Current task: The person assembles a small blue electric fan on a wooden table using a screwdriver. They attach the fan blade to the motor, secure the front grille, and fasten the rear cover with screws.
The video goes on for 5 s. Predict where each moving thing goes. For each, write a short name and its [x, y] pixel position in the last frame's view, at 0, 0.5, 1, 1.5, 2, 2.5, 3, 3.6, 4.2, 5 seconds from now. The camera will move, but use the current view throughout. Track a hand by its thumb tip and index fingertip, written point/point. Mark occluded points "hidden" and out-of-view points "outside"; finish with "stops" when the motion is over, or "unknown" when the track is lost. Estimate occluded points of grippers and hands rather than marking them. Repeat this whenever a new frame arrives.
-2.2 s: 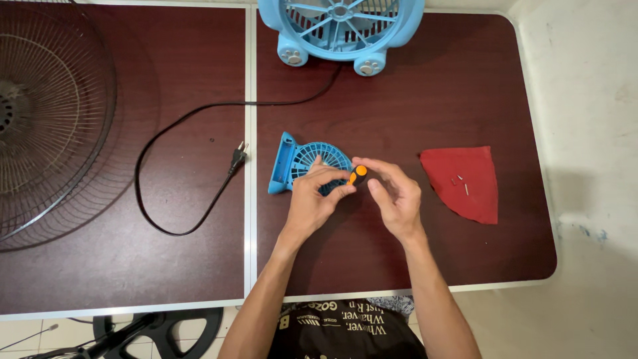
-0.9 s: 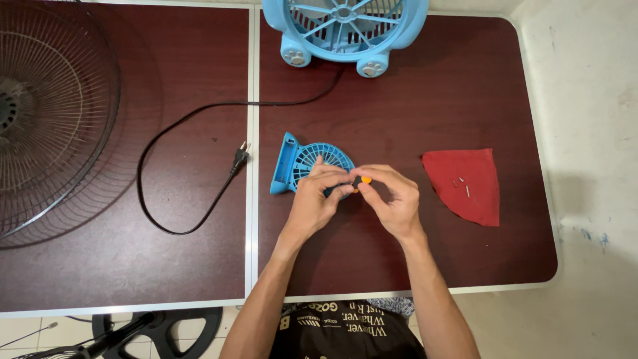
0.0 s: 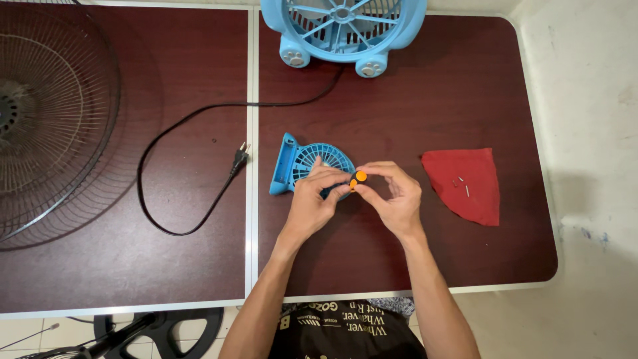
right hand: [358, 187]/[364, 168] [359, 185]/[361, 165] [353, 185]/[373, 167] [357, 185]/[365, 169] [361, 187]/[362, 168] [349, 187]/[371, 173] [359, 186]/[364, 168] [362, 185]/[370, 165] [345, 186]/[367, 172] [347, 186]/[369, 174]

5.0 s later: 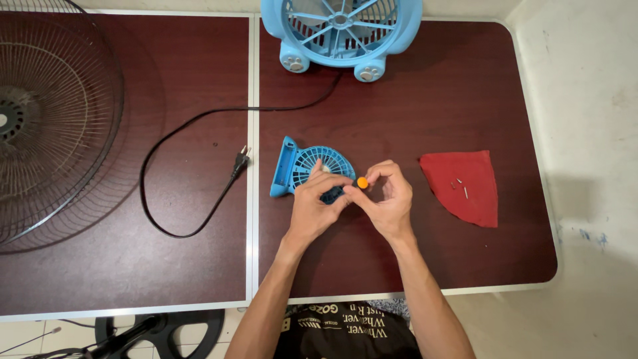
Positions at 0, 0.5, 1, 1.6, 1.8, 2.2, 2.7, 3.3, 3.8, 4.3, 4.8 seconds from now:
small blue fan: [312, 169] [313, 168] [311, 169] [311, 167] [311, 167] [319, 174] [311, 174] [328, 166] [335, 171] stops
orange and black screwdriver: [359, 184] [362, 182] [355, 182] [358, 178] [361, 174] [396, 181] [371, 201] [387, 195] [393, 201] [433, 207] [489, 209]
left hand: [352, 194]/[350, 182] [351, 195]/[351, 180] [347, 191]/[351, 180] [346, 190]/[349, 178] [348, 187]/[349, 173] [311, 170]/[316, 161] [274, 150]/[280, 133] [316, 205]/[303, 188] [325, 214]/[314, 188] [366, 207]/[366, 198] [440, 202]/[445, 194]
right hand: [347, 188]/[368, 177] [352, 188]/[368, 173] [354, 188]/[360, 164] [346, 185]/[367, 170] [353, 184]/[362, 162] [407, 177]/[403, 165] [353, 206]/[357, 196] [366, 196]/[372, 183] [374, 204]/[379, 191] [442, 202]/[435, 184] [503, 205]/[504, 192]

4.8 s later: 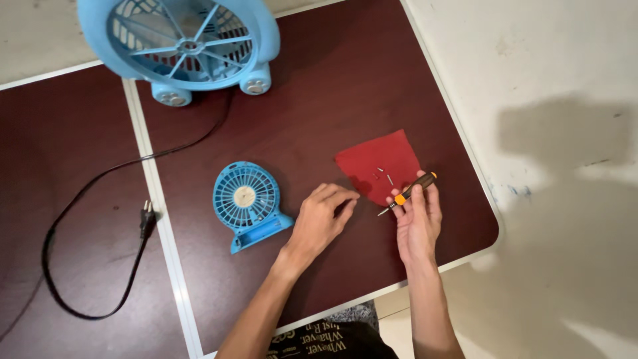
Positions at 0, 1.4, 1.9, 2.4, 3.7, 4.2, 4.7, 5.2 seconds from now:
orange and black screwdriver: [409, 193] [386, 189] [308, 205] [299, 208] [271, 205] stops
small dark screw: [376, 177] [338, 204] [278, 230] [274, 232] hidden hidden hidden hidden
left hand: [352, 205]/[355, 196] [330, 213]/[330, 202] [259, 245]/[261, 232] [254, 246]/[256, 234] [259, 222]/[258, 212] [265, 223]/[265, 213] [257, 222]/[261, 211] [244, 221]/[246, 207]
right hand: [419, 187]/[419, 172] [398, 188]/[400, 169] [313, 203]/[318, 180] [302, 209]/[309, 184] [268, 212]/[269, 184] [264, 211]/[260, 183] [262, 213]/[261, 188] [257, 216]/[273, 195]

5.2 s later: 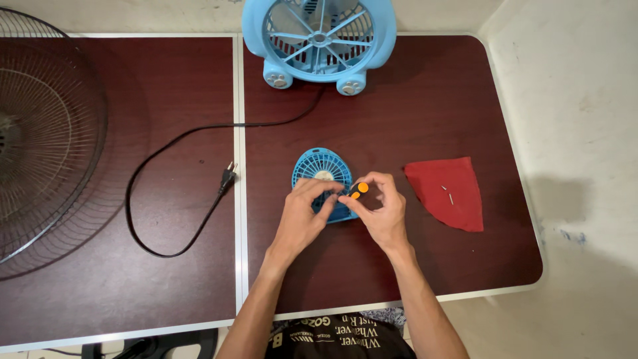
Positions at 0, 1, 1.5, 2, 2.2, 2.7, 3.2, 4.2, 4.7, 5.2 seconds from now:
left hand: [335, 198]/[341, 186] [350, 205]/[349, 192] [349, 203]/[349, 190] [355, 205]/[352, 193] [352, 201]/[353, 190] [354, 211]/[347, 192] [348, 201]/[351, 191] stops
right hand: [343, 198]/[364, 181] [352, 198]/[362, 183] [363, 196]/[358, 183] [342, 188]/[361, 179] [366, 190]/[360, 172] [340, 192]/[365, 181] [361, 191]/[356, 179] [357, 196]/[361, 181] [352, 197]/[359, 181] [357, 193]/[357, 176]

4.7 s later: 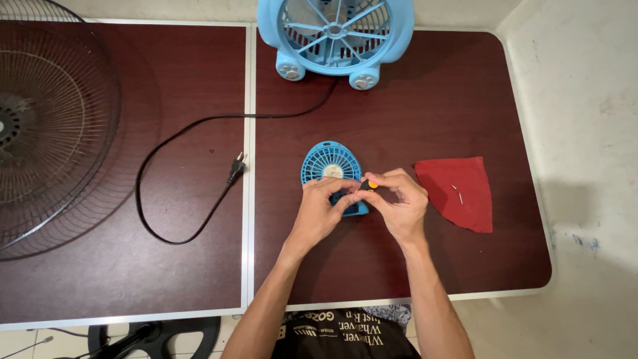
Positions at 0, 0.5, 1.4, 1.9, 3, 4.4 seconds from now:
left hand: [360, 196]/[359, 185] [358, 197]/[357, 183] [363, 200]/[356, 186] [348, 209]/[344, 181] [343, 205]/[336, 178] [343, 205]/[335, 180]

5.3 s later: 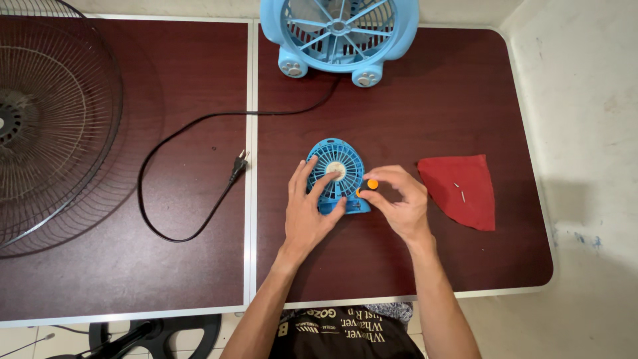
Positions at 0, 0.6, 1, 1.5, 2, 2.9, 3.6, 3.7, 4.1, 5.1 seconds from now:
orange and black screwdriver: [365, 188] [365, 188] [367, 186] [367, 188] [364, 189] [366, 186] [412, 187] [431, 190] [492, 206] [505, 205]
left hand: [343, 201]/[336, 175] [343, 201]/[336, 174] [343, 201]/[336, 175] [343, 201]/[336, 174] [343, 201]/[336, 174] [344, 200]/[335, 173] [348, 200]/[342, 176] [363, 199]/[361, 181] [437, 211]/[439, 206] [465, 192]/[471, 186]
right hand: [361, 194]/[372, 176] [370, 192]/[374, 176] [376, 189]/[369, 171] [363, 194]/[374, 177] [366, 196]/[373, 179] [369, 192]/[372, 173] [421, 182]/[438, 173] [446, 185]/[460, 177] [516, 203]/[525, 202] [528, 203]/[538, 204]

